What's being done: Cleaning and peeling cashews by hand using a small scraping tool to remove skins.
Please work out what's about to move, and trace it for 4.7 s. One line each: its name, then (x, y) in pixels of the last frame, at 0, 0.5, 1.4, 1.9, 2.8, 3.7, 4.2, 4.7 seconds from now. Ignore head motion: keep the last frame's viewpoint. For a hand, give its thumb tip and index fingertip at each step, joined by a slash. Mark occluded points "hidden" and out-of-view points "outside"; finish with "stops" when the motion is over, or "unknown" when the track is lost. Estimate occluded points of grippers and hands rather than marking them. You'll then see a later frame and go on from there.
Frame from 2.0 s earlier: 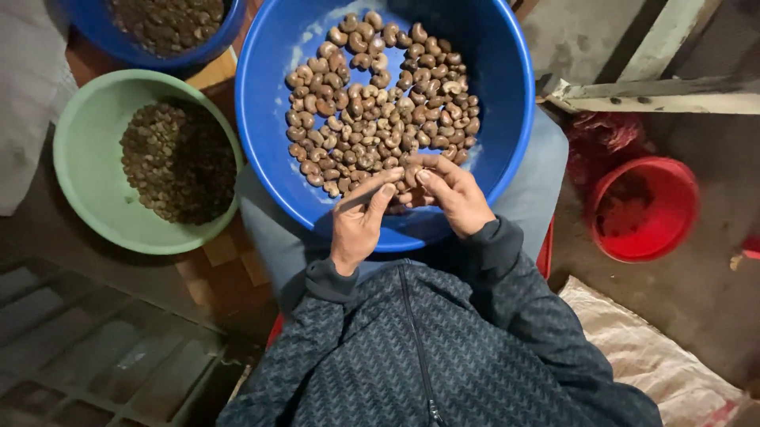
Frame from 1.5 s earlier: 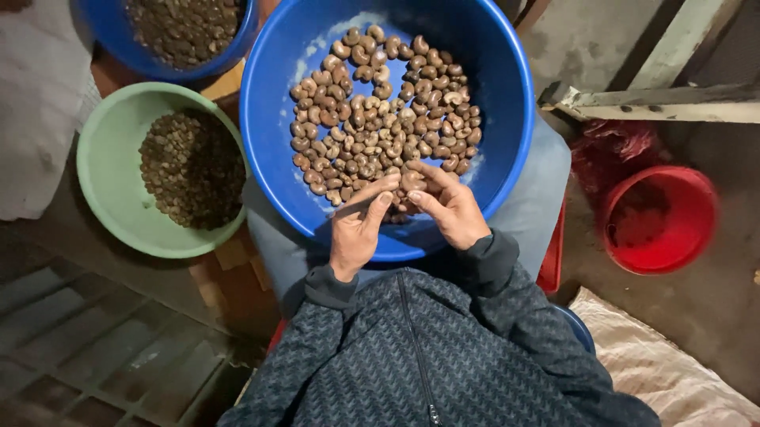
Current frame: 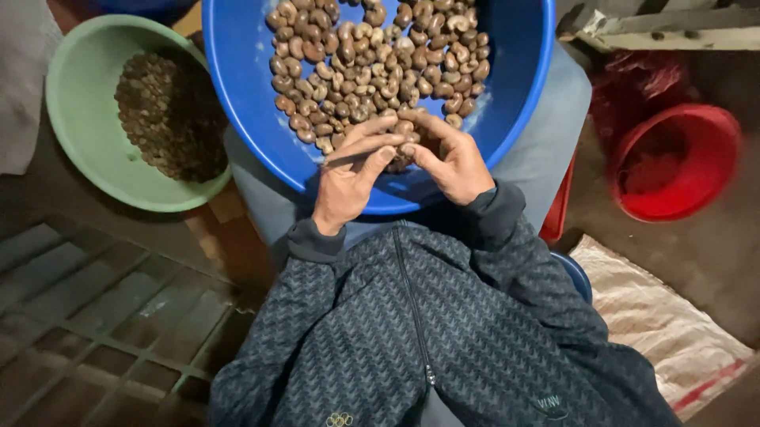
left hand: (387, 148)/(402, 138) (384, 143)/(399, 130) (390, 135)/(397, 119) (393, 137)/(401, 116) (389, 144)/(396, 124) stops
right hand: (408, 149)/(404, 112) (406, 147)/(403, 112) (400, 152)/(409, 116) (405, 146)/(423, 116) (416, 138)/(427, 109) (406, 142)/(407, 115) (406, 140)/(414, 121) (399, 142)/(414, 120)

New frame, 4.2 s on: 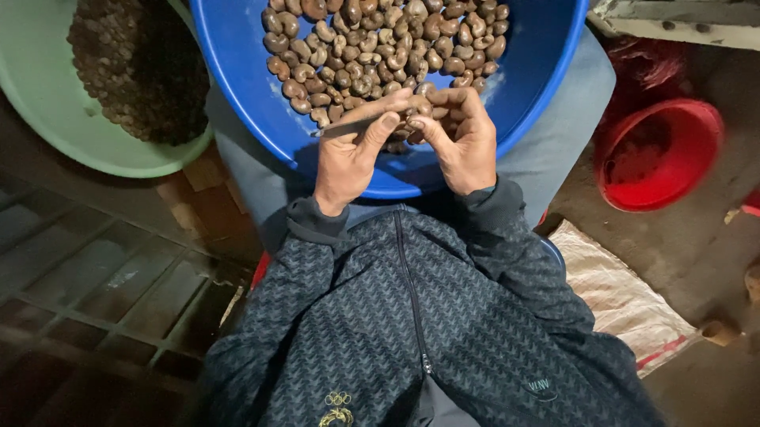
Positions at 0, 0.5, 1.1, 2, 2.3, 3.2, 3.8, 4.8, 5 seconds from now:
right hand: (418, 119)/(429, 98) (411, 120)/(429, 97) (426, 119)/(420, 91) (424, 118)/(414, 99) (423, 121)/(416, 99) (422, 123)/(417, 97) (421, 122)/(423, 87) (428, 115)/(429, 96) (433, 114)/(431, 95)

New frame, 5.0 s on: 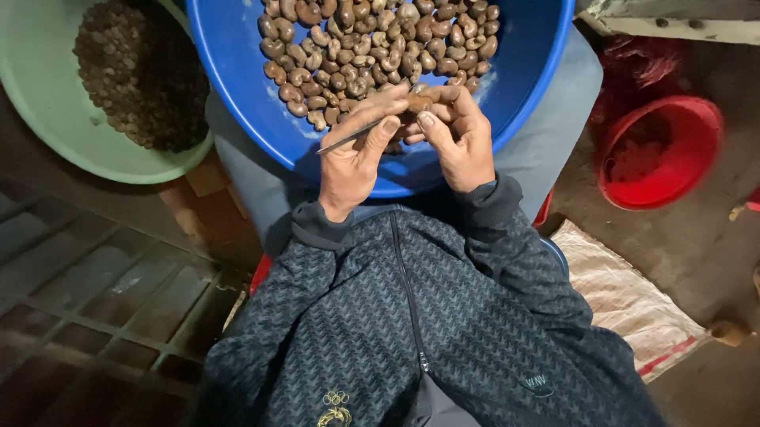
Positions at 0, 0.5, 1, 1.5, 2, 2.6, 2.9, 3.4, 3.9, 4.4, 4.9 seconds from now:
small dark scraping knife: (354, 135) (358, 126) (356, 119) (355, 122) (339, 122) (344, 123) (337, 140) (358, 145) (360, 150) (359, 153) (351, 143)
brown cashew nut: (418, 103) (466, 107) hidden hidden hidden hidden hidden hidden hidden hidden hidden
left hand: (393, 119)/(407, 100) (394, 119)/(401, 101) (390, 116)/(395, 102) (390, 115)/(394, 105) (373, 118)/(380, 103) (375, 121)/(383, 105) (373, 129)/(384, 114) (395, 134)/(410, 118) (396, 133)/(412, 116) (398, 140)/(413, 122) (386, 130)/(401, 113)
right hand: (426, 115)/(424, 96) (476, 123)/(472, 94) (565, 238)/(570, 236) (573, 212)/(590, 200) (436, 93)/(437, 77) (411, 105)/(416, 65) (421, 123)/(413, 98) (417, 129)/(412, 98) (424, 123)/(418, 92) (420, 131)/(419, 97) (411, 139)/(414, 102)

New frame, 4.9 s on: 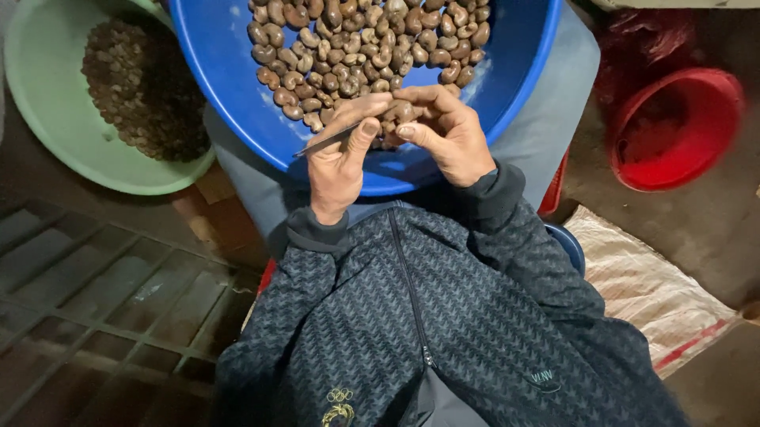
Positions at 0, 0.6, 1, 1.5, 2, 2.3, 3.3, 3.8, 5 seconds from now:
right hand: (396, 129)/(397, 91) (396, 124)/(402, 91) (400, 122)/(407, 95) (396, 124)/(404, 92) (396, 120)/(395, 98) (404, 112)/(393, 94) (396, 121)/(392, 94) (394, 121)/(388, 97) (409, 112)/(403, 87)

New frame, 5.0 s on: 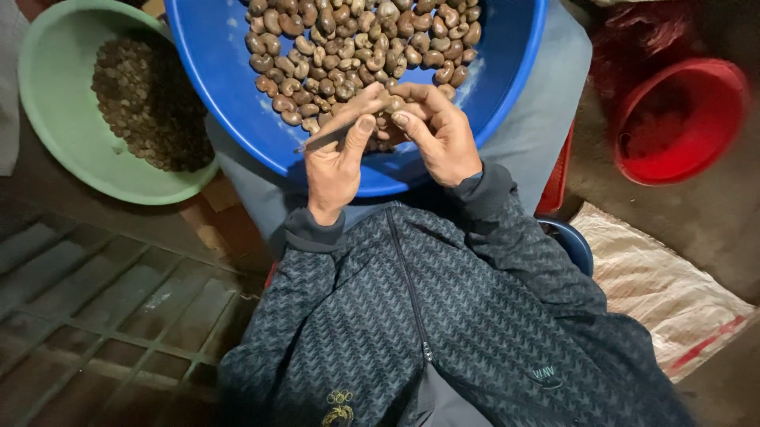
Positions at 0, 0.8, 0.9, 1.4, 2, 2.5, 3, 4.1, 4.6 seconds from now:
small dark scraping knife: (331, 135) (325, 139) (325, 138) (333, 140) (339, 128) (351, 120) (339, 134) (310, 117) (322, 141)
left hand: (368, 120)/(380, 101) (359, 119)/(375, 102) (358, 119)/(373, 101) (364, 119)/(377, 101) (374, 119)/(379, 106) (381, 108)/(387, 98) (373, 120)/(377, 109) (331, 110)/(349, 92) (355, 137)/(365, 120)
right hand: (403, 112)/(396, 89) (398, 117)/(394, 91) (394, 121)/(394, 91) (395, 124)/(398, 96) (604, 152)/(599, 157) (584, 253)/(595, 253) (454, 85)/(450, 68) (408, 99)/(408, 77) (395, 109)/(388, 86)

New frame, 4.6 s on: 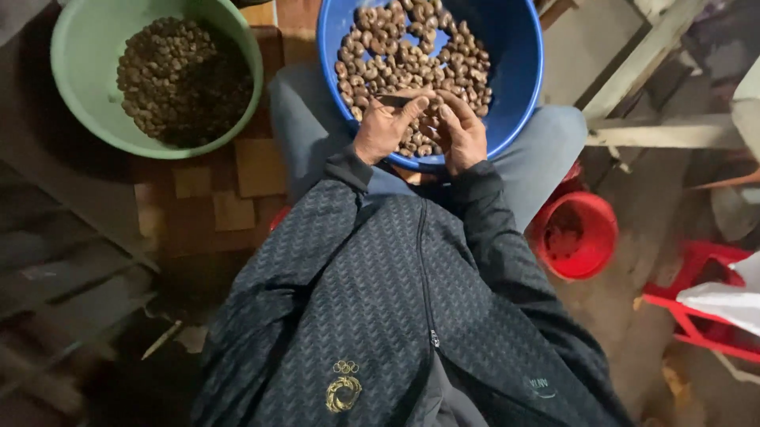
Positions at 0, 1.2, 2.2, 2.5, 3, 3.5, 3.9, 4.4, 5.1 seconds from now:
right hand: (445, 109)/(443, 94) (440, 112)/(433, 97) (440, 116)/(443, 94) (436, 116)/(442, 92) (433, 116)/(442, 93) (432, 116)/(443, 94) (434, 112)/(443, 91) (438, 115)/(443, 92) (442, 114)/(439, 95)

